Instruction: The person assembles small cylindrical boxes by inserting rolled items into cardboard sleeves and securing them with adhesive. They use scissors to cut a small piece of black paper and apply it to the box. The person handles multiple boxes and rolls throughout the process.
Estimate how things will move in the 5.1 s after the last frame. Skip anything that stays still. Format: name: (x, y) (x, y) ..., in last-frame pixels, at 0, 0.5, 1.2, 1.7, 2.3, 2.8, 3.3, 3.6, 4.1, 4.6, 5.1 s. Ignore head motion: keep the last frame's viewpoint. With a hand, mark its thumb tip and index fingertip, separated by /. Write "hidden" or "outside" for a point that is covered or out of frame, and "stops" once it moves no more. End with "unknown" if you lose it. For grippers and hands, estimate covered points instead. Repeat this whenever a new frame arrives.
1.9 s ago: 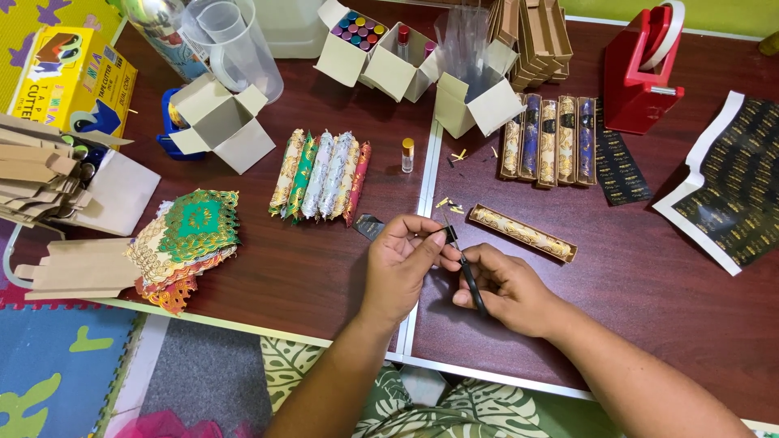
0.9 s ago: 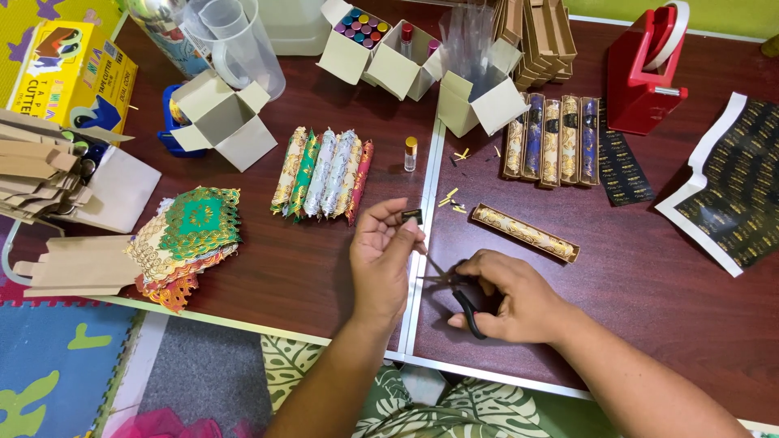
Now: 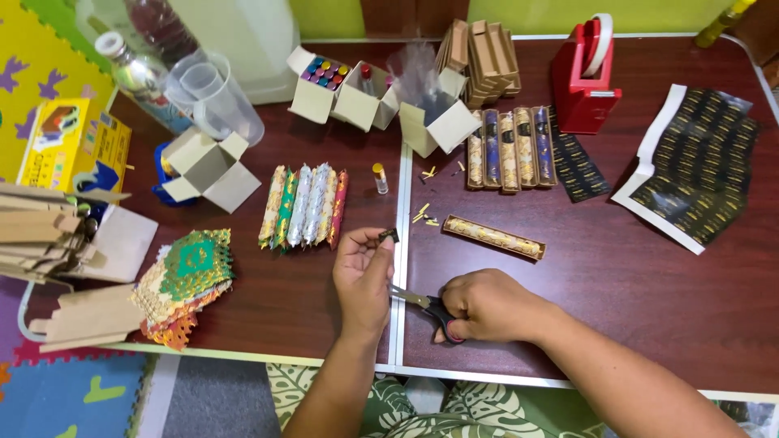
black and pink scissors: (432, 307) (430, 306) (430, 310) (425, 308) (430, 323) (426, 313) stops
small black label sticker: (388, 235) (398, 236) (399, 228) (404, 227) (423, 235) (413, 229) (438, 189) (440, 211) (465, 230) stops
cardboard sleeve box with gold roll: (493, 238) (493, 238) (493, 238) (493, 238) (493, 238) (493, 238) (475, 235) (459, 237) (463, 232) stops
left hand: (389, 242)/(381, 233) (395, 242)/(393, 234) (397, 234)/(394, 229) (402, 232)/(399, 227) (420, 242)/(423, 241) (410, 237)/(415, 234) (433, 197)/(434, 193) (438, 219)/(437, 215) (460, 239)/(457, 235) (463, 243)/(459, 237) (464, 244)/(470, 228)
right hand: (447, 334)/(471, 322) (447, 334)/(472, 325) (443, 341)/(463, 325) (448, 337)/(456, 332) (445, 355)/(453, 344) (452, 294)/(451, 300) (471, 258)/(476, 233) (454, 259)/(466, 225) (472, 245)/(471, 225) (477, 240)/(472, 220) (481, 241)/(474, 222)

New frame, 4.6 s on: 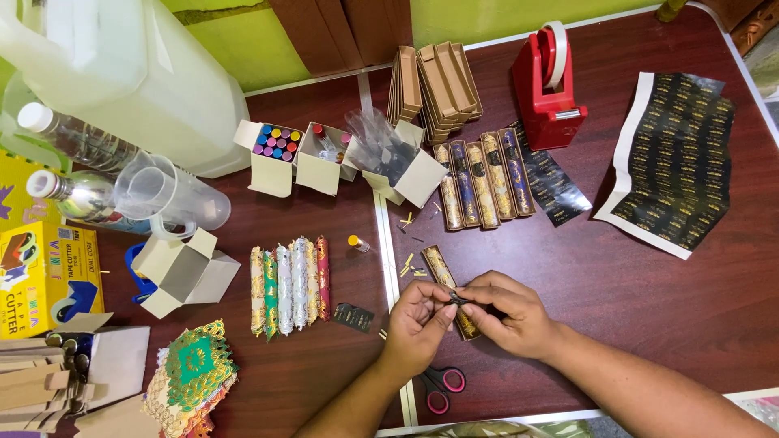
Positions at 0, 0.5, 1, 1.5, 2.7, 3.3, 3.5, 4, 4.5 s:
small black label sticker: (456, 298) (457, 300) (461, 300) (434, 271) (455, 277) (454, 284) stops
cardboard sleeve box with gold roll: (450, 292) (450, 292) (450, 292) (450, 292) (457, 302) (472, 305) stops
left hand: (453, 308)/(448, 302) (455, 307)/(457, 290) (453, 304)/(455, 293) (428, 275)/(433, 263) (427, 279)/(449, 255) (443, 292)/(455, 265) (443, 293)/(456, 271) stops
right hand: (466, 309)/(457, 291) (470, 308)/(460, 290) (466, 310)/(456, 290) (464, 291)/(456, 275) (466, 284)/(461, 273) (467, 289)/(459, 282) stops

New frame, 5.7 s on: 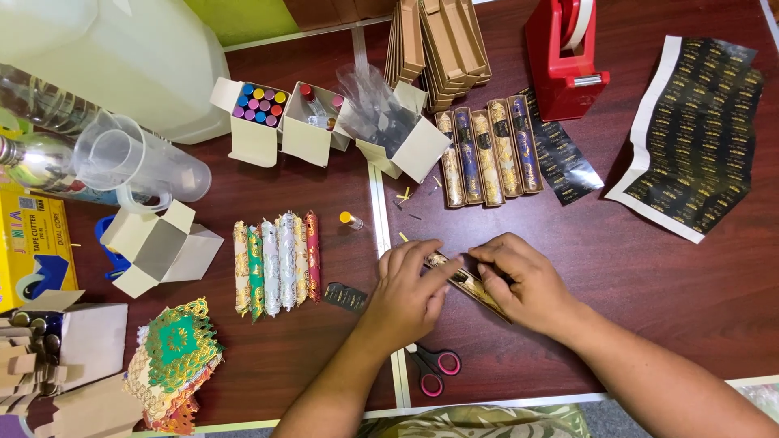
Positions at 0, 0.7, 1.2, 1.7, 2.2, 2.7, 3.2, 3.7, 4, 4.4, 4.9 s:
cardboard sleeve box with gold roll: (470, 285) (473, 283) (468, 282) (470, 282) (467, 278) (464, 279) (462, 276) (460, 276) stops
left hand: (443, 286)/(460, 263) (448, 285)/(460, 278) (448, 283)/(459, 280) (453, 283)/(456, 273) (454, 285)/(451, 276) stops
right hand: (481, 266)/(470, 253) (482, 272)/(473, 269) (468, 285)/(467, 280) (464, 288)/(468, 284) (468, 283)/(471, 275) (466, 282)/(470, 280) (466, 284)/(474, 285) stops

